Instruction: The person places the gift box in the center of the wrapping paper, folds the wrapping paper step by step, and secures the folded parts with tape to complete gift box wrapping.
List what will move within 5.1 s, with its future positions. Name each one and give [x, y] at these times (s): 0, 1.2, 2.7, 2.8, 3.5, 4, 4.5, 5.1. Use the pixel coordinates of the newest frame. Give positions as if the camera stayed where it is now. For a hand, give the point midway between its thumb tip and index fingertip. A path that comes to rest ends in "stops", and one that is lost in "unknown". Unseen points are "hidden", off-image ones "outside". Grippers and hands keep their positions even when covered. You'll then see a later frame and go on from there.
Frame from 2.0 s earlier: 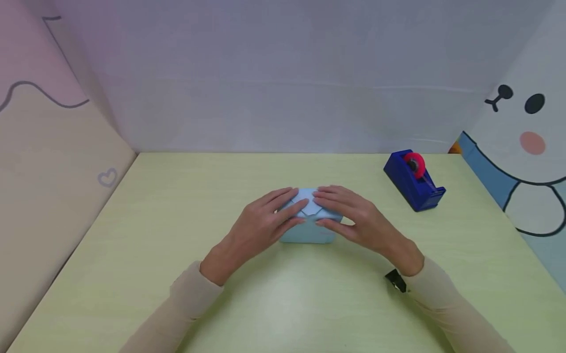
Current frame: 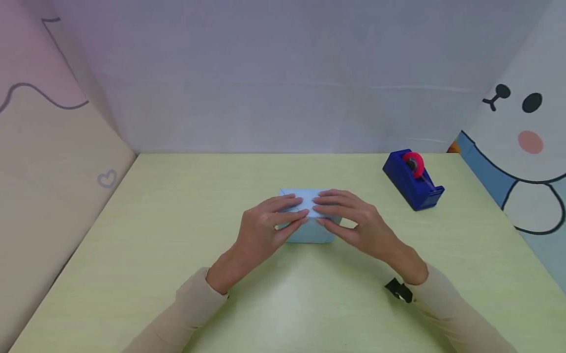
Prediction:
right hand: [317, 218] [353, 197] [408, 185] [412, 185] [435, 187] stops

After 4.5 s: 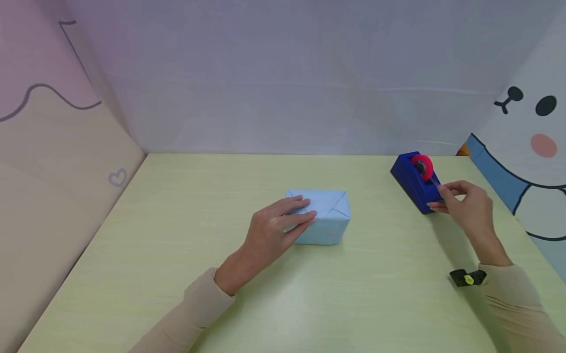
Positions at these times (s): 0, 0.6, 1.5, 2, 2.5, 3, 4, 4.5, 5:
small piece of pink tape: hidden hidden hidden hidden hidden [436, 206] [403, 208] [382, 214] [363, 213]
right hand: [440, 187] [443, 190] [443, 197] [442, 198] [438, 199] [433, 201] [402, 209] [385, 212] [367, 214]

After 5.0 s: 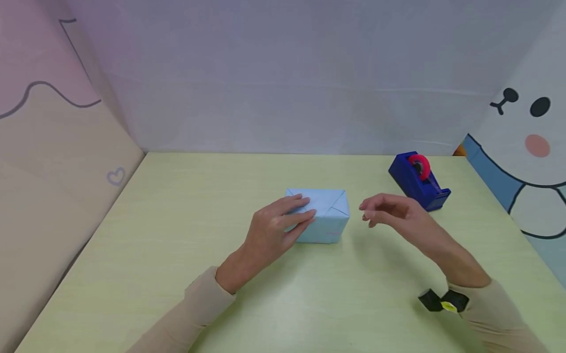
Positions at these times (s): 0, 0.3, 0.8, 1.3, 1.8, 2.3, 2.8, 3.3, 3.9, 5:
small piece of pink tape: [362, 212] [355, 213] [329, 209] [313, 212] [315, 212] [317, 214] [318, 216] [319, 218] [319, 217] hidden
right hand: [365, 212] [356, 212] [330, 213] [315, 217] [315, 217] [316, 219] [320, 224] [322, 225] [322, 224] [325, 222]

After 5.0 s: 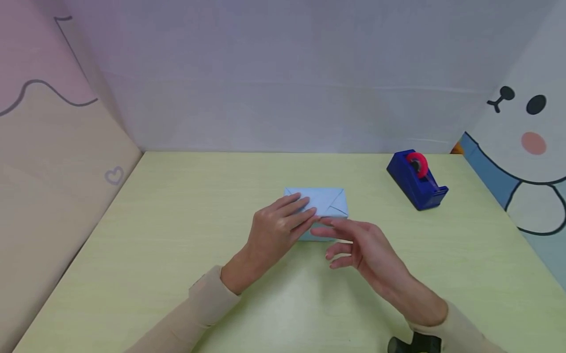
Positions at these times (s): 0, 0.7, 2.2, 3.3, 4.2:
small piece of pink tape: hidden hidden [316, 213] [317, 193] hidden
left hand: [314, 216] [314, 215] [290, 206] [293, 204] unknown
right hand: [324, 220] [339, 215] [333, 213] [341, 206] unknown

